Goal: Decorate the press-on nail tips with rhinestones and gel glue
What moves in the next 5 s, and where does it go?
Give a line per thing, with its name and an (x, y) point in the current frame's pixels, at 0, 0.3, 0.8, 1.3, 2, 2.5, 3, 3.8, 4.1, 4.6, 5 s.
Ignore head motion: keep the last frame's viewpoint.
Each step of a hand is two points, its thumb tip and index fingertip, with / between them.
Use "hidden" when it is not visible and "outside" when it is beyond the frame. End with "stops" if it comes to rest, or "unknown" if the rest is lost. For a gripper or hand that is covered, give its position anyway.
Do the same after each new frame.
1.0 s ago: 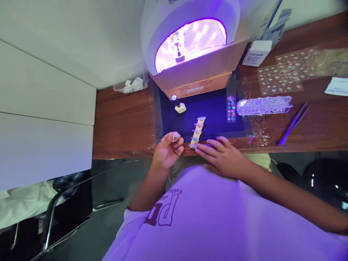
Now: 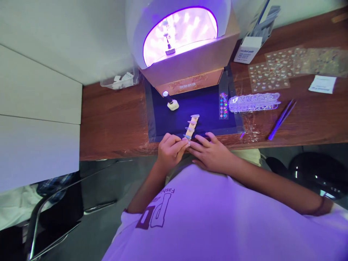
wooden holder strip with press-on nail tips: (191, 129) (191, 130) (191, 129) (189, 129) (188, 133) (188, 133) (188, 133) (190, 126) (190, 123) stops
small white wipe: (185, 142) (182, 142) (184, 141) (159, 135) (102, 78) hidden hidden hidden hidden hidden hidden
left hand: (187, 145)/(190, 144) (183, 145)/(186, 144) (182, 144)/(185, 143) (158, 136)/(159, 133) (102, 75)/(93, 71) (96, 67)/(86, 62) (183, 153)/(172, 138) (181, 130)/(175, 124) (177, 130)/(172, 118) (172, 127)/(172, 122) (168, 127)/(168, 116)
right hand: (192, 160)/(186, 147) (193, 160)/(185, 147) (193, 159)/(184, 146) (196, 160)/(186, 147) (280, 130)/(281, 118) (282, 124)/(281, 121) (289, 123)/(286, 117) (288, 119)/(285, 113) (288, 120)/(285, 113) (277, 124)/(271, 117) (282, 98)/(276, 90)

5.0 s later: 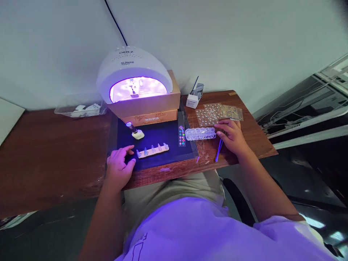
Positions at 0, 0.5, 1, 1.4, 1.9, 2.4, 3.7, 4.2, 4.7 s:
blue tweezers: (220, 148) (220, 148) (220, 148) (220, 148) (220, 148) (220, 148) (220, 148) (219, 149) (295, 134)
left hand: (133, 159)/(134, 148) (135, 158)/(137, 151) (135, 158)/(137, 150) (136, 158)/(136, 150) (136, 159)/(136, 149) (136, 159)/(138, 151) (133, 156)/(133, 149) (124, 169)/(123, 147) (215, 119)/(218, 119)
right hand: (217, 133)/(214, 128) (212, 135)/(208, 128) (212, 135)/(207, 128) (212, 135)/(208, 127) (219, 134)/(216, 126) (205, 132)/(198, 122) (227, 128)/(222, 126) (224, 141)/(218, 142) (276, 138)/(278, 131)

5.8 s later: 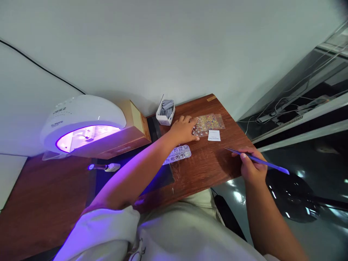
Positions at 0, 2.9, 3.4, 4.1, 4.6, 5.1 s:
blue tweezers: (258, 160) (265, 158) (263, 156) (264, 155) stops
left hand: (196, 138)/(196, 120) (161, 192)/(164, 179) (196, 134)/(194, 125) (197, 131)/(194, 123) (198, 127)/(196, 117) (203, 127)/(206, 114)
right hand: (241, 155)/(239, 149) (262, 148)/(259, 141) (251, 148)/(249, 141) (250, 148)/(249, 140) (250, 146)/(249, 140) (250, 146)/(247, 145)

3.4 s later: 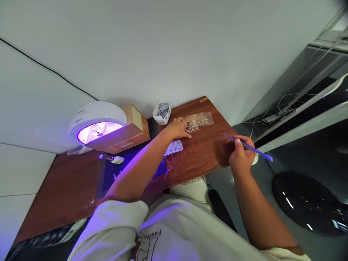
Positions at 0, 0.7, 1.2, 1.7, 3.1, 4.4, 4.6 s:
blue tweezers: (250, 148) (250, 147) (248, 146) (247, 145) (249, 146) (106, 250) (94, 247)
clear sheet of gold nail stickers: (200, 120) (200, 120) (200, 120) (202, 118) (205, 118) (93, 235) (88, 235)
left hand: (189, 130)/(187, 123) (189, 128)/(187, 121) (189, 125)/(188, 115) (195, 125)/(198, 113) (202, 122)/(206, 117) (101, 235)/(106, 210) (99, 232)/(102, 224)
right hand: (235, 140)/(236, 134) (235, 139)/(236, 134) (234, 138)/(235, 133) (233, 137)/(231, 138) (235, 139)/(236, 133) (112, 259)/(96, 251) (100, 258)/(84, 249)

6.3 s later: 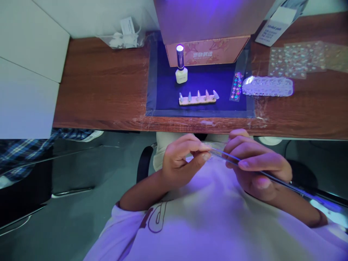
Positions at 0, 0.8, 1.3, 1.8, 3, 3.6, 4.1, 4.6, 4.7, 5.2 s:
blue tweezers: hidden (275, 167) (278, 170) (281, 173) (282, 167) (287, 171) (285, 177) (288, 176) (290, 177) (292, 176)
clear sheet of gold nail stickers: (214, 152) (219, 150) (219, 152) (221, 154) (222, 156) (222, 154) (221, 152) (223, 156) (224, 156) (227, 156)
left hand: (211, 157)/(213, 154) (207, 153)/(217, 150) (209, 155)/(219, 151) (211, 158)/(217, 154) (214, 158)/(218, 156) (213, 162)/(217, 149) (211, 158)/(216, 151) (213, 158)/(218, 153) (215, 158)/(220, 154) (215, 158)/(222, 156)

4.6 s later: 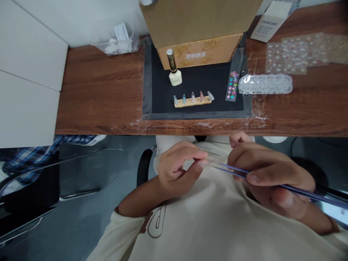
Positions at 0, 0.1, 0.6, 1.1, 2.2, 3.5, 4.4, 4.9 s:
blue tweezers: (279, 185) (281, 186) (283, 185) (284, 182) (291, 180) (297, 179) (293, 181) (294, 184)
clear sheet of gold nail stickers: (214, 162) (215, 162) (218, 162) (219, 164) (225, 178) (231, 185) stops
left hand: (205, 163)/(209, 159) (207, 163)/(211, 160) (208, 163)/(213, 162) (207, 165)/(214, 164) (217, 177)/(220, 176) (219, 180)/(222, 181) (217, 179)/(220, 182) (216, 178)/(219, 180)
right hand: (284, 208)/(248, 191) (283, 209)/(247, 192) (278, 202)/(247, 191) (289, 203)/(256, 192) (302, 204)/(269, 202) (305, 207)/(278, 205) (301, 208)/(277, 205) (295, 206)/(272, 201)

